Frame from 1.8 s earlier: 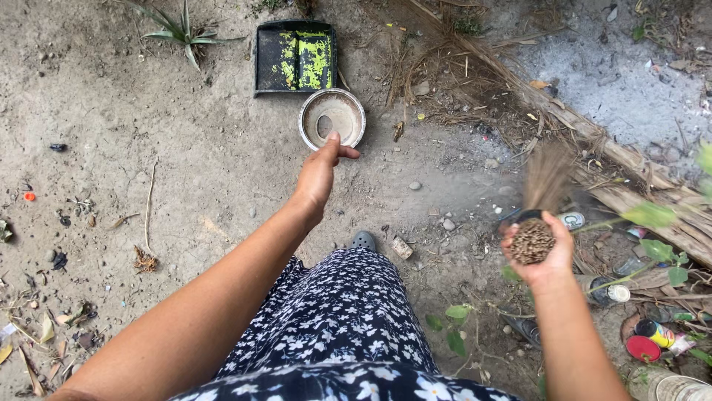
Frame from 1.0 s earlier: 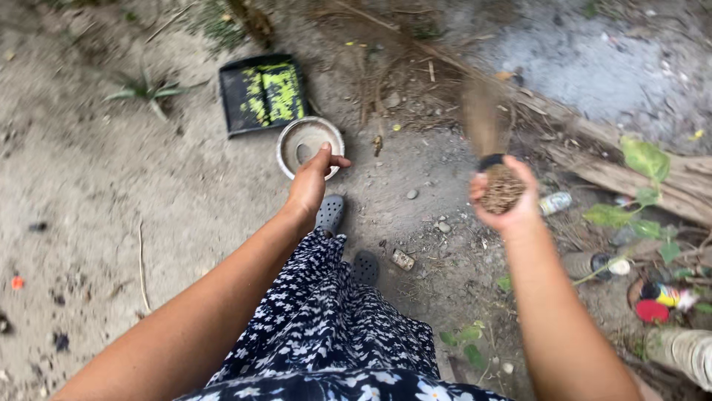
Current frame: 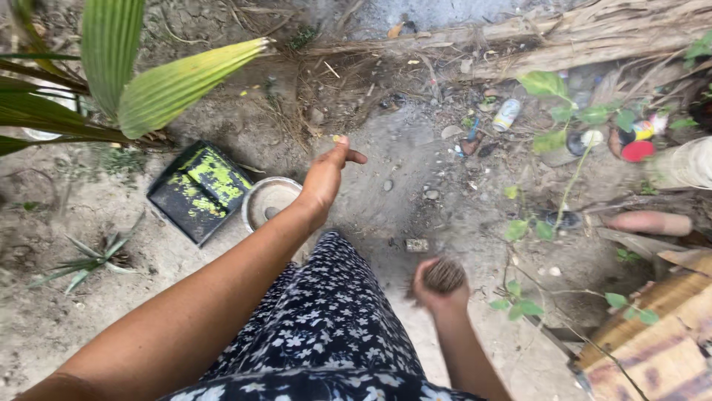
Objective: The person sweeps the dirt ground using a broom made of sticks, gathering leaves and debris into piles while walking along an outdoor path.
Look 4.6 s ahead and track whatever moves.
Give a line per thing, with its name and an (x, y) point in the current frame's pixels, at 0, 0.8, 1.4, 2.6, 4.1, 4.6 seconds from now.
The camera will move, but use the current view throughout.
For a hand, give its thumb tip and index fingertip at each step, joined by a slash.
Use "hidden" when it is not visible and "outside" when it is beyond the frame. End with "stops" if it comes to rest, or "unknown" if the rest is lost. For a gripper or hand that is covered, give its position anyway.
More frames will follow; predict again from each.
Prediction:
stick broom with black band: (438, 278) (482, 169) (494, 175) (449, 109) (468, 8) (470, 120)
left hand: (342, 139)/(365, 162) (324, 140)/(348, 161) (371, 159)/(397, 169) (333, 252)/(360, 236) (321, 266)/(352, 245) (324, 260)/(356, 242)
right hand: (456, 265)/(443, 255) (492, 153)/(478, 155) (507, 158)/(493, 158) (452, 105)/(442, 118) outside/(451, 10) (484, 99)/(480, 116)

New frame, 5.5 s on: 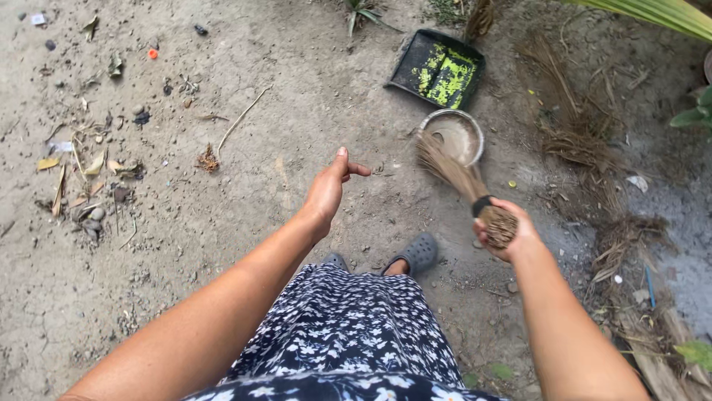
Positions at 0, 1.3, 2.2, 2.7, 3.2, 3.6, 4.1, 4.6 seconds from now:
stick broom with black band: (467, 189) (484, 115) (474, 213) (296, 161) (313, 176) (259, 76) (199, 18) outside
black dustpan with green paint patches: (437, 70) (496, 67) (570, 55) (570, 55) (570, 55) (570, 55) hidden hidden
left hand: (341, 150)/(369, 173) (367, 105)/(395, 122) (292, 109)/(329, 126) (189, 104)/(232, 122) (131, 102)/(177, 112) (76, 81)/(128, 86) (40, 68)/(90, 61) outside/(14, 132)
right hand: (495, 200)/(483, 213) (487, 132)/(488, 139) (487, 231)/(476, 247) (307, 152)/(299, 162) (318, 159)/(309, 160) (264, 65)/(256, 80) (197, 1)/(194, 14) outside/(42, 47)

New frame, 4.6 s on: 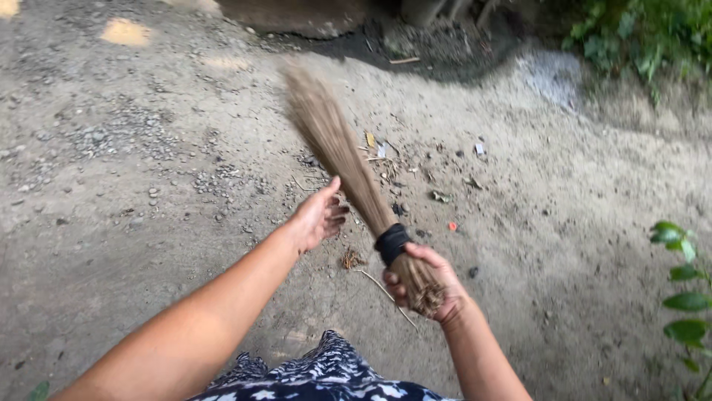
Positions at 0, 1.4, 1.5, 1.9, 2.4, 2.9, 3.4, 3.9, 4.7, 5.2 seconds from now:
stick broom with black band: (358, 187) (300, 205) (299, 205) (190, 229) (137, 306) (210, 339) (365, 202) (279, 208) (255, 148) (277, 89)
left hand: (337, 180)/(340, 201) (230, 204)/(257, 217) (230, 204)/(254, 210) (181, 213)/(208, 223) (104, 286)/(127, 300) (160, 327)/(164, 324) (187, 286)/(191, 282) (184, 208)/(188, 210) (159, 113)/(167, 124) (208, 69)/(213, 84)
right hand: (410, 244)/(389, 259) (363, 186)/(364, 198) (363, 181)/(361, 192) (267, 309)/(259, 349) (195, 337)/(186, 368) (222, 324)/(209, 334) (377, 197)/(361, 204) (310, 184)/(305, 190) (285, 136)/(276, 134) (289, 90)/(279, 100)

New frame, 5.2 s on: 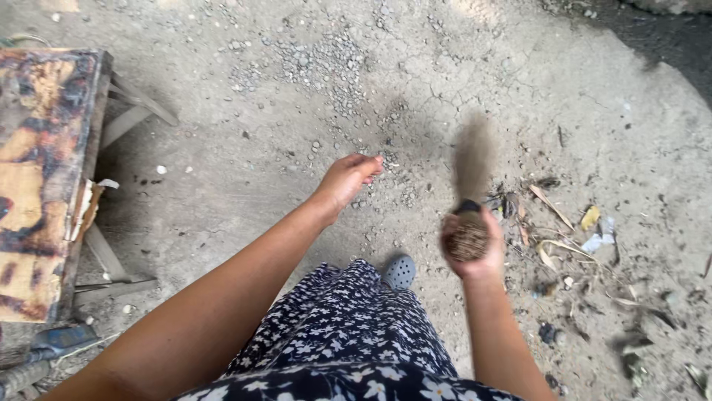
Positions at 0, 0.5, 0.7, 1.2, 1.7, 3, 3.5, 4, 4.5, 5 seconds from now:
stick broom with black band: (469, 195) (495, 189) (534, 182) (259, 3) outside (459, 54) (585, 127) (695, 251) (605, 176) (634, 195)
left hand: (380, 160)/(381, 168) (358, 129)/(363, 136) (352, 100)/(357, 110) outside/(241, 8) outside outside (528, 11)/(523, 40) (570, 31)/(560, 61) (623, 50)/(603, 81) (627, 74)/(607, 104)
right hand: (486, 209)/(462, 211) (548, 203)/(532, 193) (561, 170)/(541, 162) outside/(268, 8) outside (505, 63)/(501, 59) (604, 147)/(577, 142) (711, 262)/(686, 251) (642, 205)/(619, 191) (659, 223)/(617, 214)

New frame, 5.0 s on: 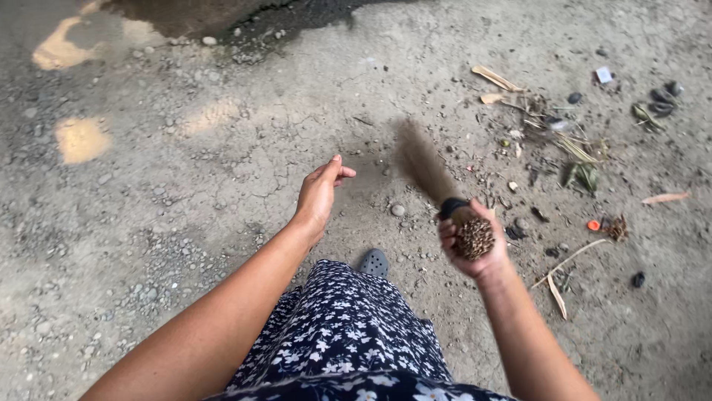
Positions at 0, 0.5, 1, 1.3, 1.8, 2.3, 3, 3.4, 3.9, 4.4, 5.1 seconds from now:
stick broom with black band: (443, 192) (574, 206) (415, 185) (492, 118) (289, 108) (419, 43) outside outside outside outside outside
left hand: (339, 158)/(354, 177) (333, 158)/(350, 178) (295, 137)/(316, 156) (237, 132)/(262, 143) (205, 24)/(231, 46) outside/(279, 10) outside outside outside outside outside
right hand: (475, 199)/(451, 210) (570, 204)/(549, 210) (454, 178)/(439, 188) (472, 101)/(461, 114) (319, 95)/(309, 103) (416, 42)/(407, 58) outside outside outside outside outside

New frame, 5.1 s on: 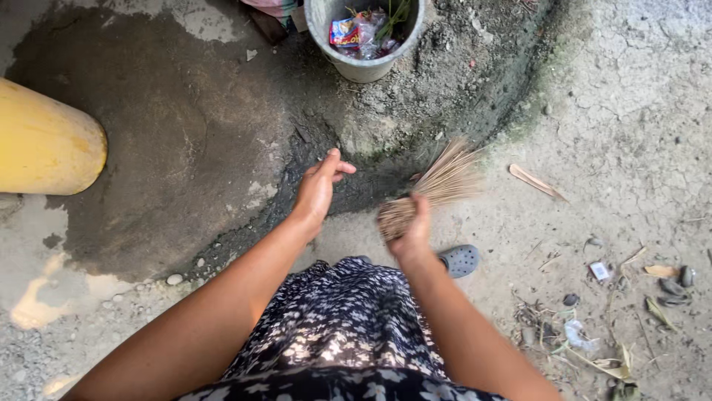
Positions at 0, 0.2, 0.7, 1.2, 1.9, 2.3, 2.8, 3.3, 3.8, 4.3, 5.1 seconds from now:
stick broom with black band: (428, 192) (436, 176) (567, 181) (500, 184) (506, 192) (438, 188) (553, 173) (699, 209) (648, 278) outside outside
long narrow reddish dry leaf: (394, 159) (394, 159) (394, 159) (447, 162) (464, 152) (464, 152) (682, 159) (692, 165) stops
left hand: (333, 153)/(352, 174) (364, 136)/(381, 157) (468, 112)/(479, 137) (441, 111)/(454, 136) (345, 115)/(367, 135) (364, 107)/(386, 127) (383, 115)/(403, 135) (471, 97)/(482, 121) outside/(704, 118) outside outside
right hand: (415, 192)/(399, 197) (429, 189)/(413, 194) (537, 189)/(516, 192) (461, 194)/(445, 199) (462, 207)/(460, 217) (449, 209)/(448, 221) (523, 204)/(524, 217) outside/(686, 206) (695, 301)/(658, 302) outside outside

